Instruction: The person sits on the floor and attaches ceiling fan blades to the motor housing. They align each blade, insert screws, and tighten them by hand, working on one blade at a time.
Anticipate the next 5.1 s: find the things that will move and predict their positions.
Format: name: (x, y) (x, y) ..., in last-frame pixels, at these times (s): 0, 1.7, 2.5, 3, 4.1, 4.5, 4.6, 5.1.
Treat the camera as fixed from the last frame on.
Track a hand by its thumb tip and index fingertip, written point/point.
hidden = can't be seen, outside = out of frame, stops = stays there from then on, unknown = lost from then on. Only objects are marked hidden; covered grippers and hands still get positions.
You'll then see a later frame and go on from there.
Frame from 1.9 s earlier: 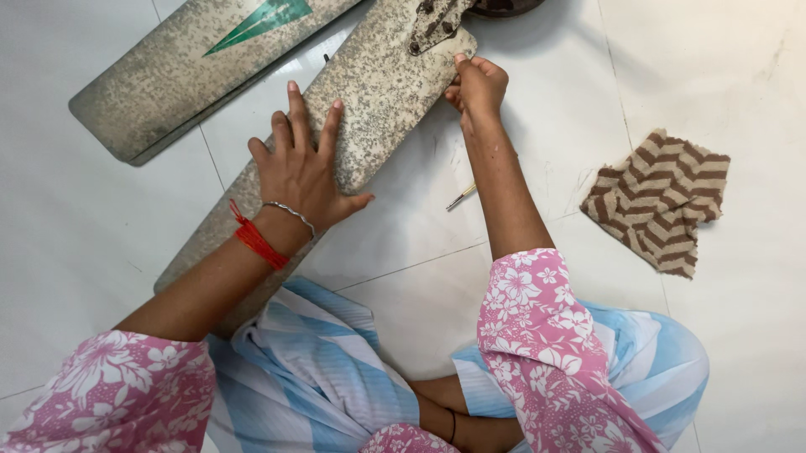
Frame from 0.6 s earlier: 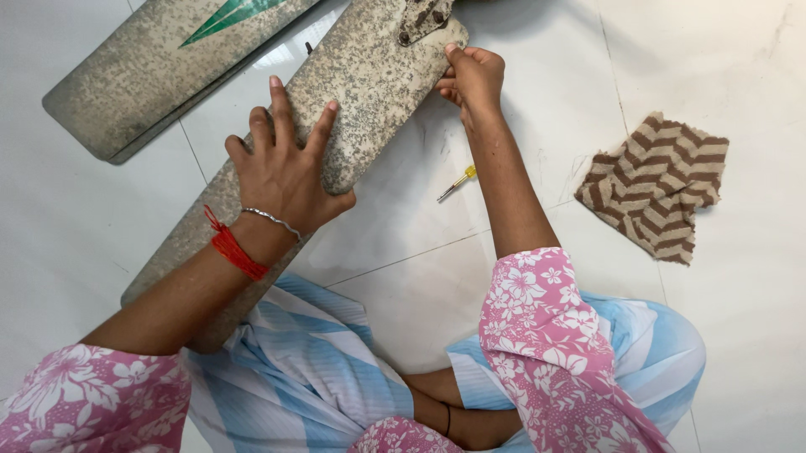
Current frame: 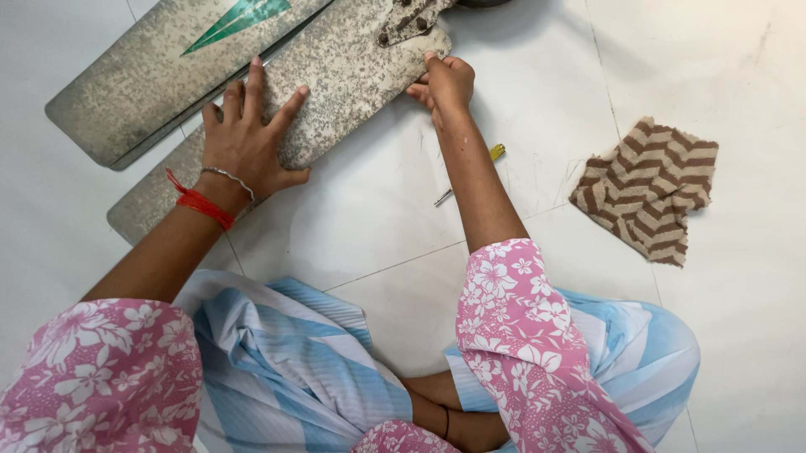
plain speckled fan blade: (287, 113) (278, 130) (280, 132) (280, 133) (296, 128) stops
brown fan motor housing with rod: (485, 3) outside outside (499, 8) stops
small dark screw: hidden (485, 170) (485, 170) (481, 168) (482, 172) (481, 171) (481, 171) (490, 130)
left hand: (305, 181)/(302, 93) (445, 44)/outside (441, 12)/outside (436, 14)/outside (472, 175)/(477, 162) (472, 180)/(476, 169) (472, 181)/(477, 170) (482, 145)/(489, 122)
right hand: (431, 55)/(428, 67) outside outside (487, 162)/(492, 159) (483, 176)/(484, 170) (480, 175)/(482, 171) (480, 175)/(483, 172) (491, 129)/(496, 129)

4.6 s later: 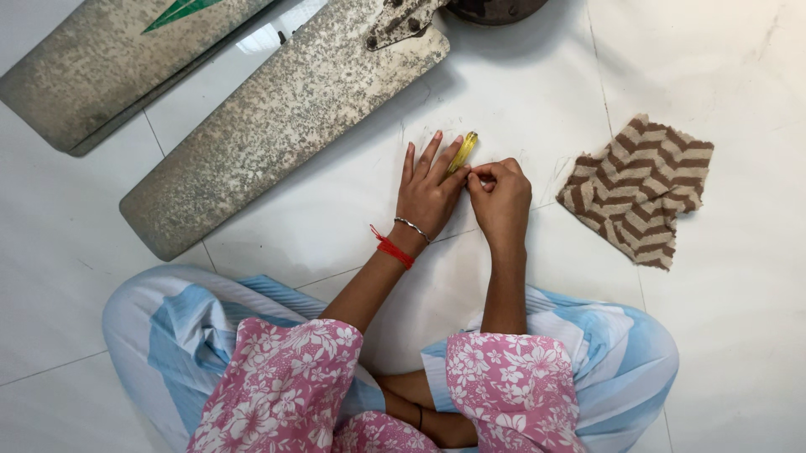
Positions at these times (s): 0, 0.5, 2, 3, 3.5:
plain speckled fan blade: (286, 118) (286, 118) (248, 124) (234, 120) (217, 142)
small dark screw: (471, 171) (482, 131) hidden hidden hidden
left hand: (462, 181)/(467, 169) (473, 145)/(481, 123) (330, 119)/(339, 126) (386, 69)/(416, 13) (383, 82)/(423, 15)
right hand: (470, 175)/(473, 172) (483, 129)/(488, 129) (452, 6)/outside (441, 10)/(447, 9) (448, 7)/(452, 11)

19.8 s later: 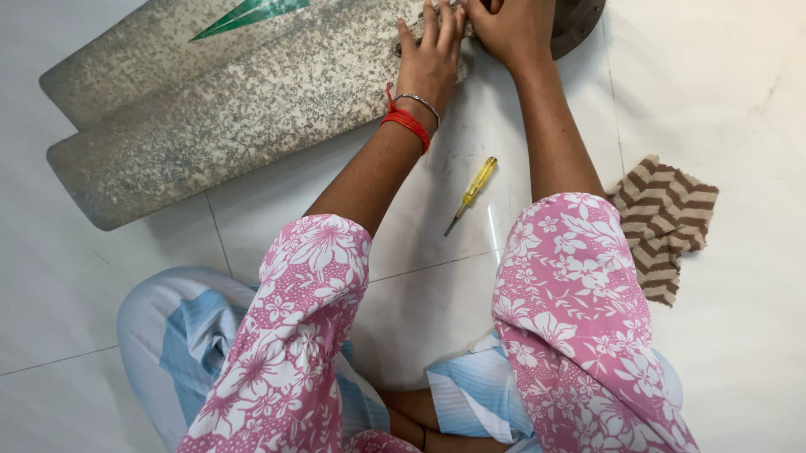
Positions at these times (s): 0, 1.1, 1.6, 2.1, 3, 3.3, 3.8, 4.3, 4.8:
plain speckled fan blade: (258, 107) (265, 91) (260, 92) (256, 90) (247, 68) outside outside outside outside
brown fan motor housing with rod: (554, 10) (554, 10) (554, 10) (554, 10) (554, 10) outside (573, 15) (565, 34) (553, 39)
left hand: (440, 65)/(461, 7) (442, 68)/(462, 9) (438, 71)/(464, 11) (439, 68)/(462, 9) (437, 63)/(463, 5) (415, 45)/outside (411, 66)/(365, 21) (443, 95)/(412, 33) (458, 118)/(472, 68)
right hand: outside/(490, 9) outside/(491, 1) outside outside outside outside outside outside (441, 138)/(465, 107)

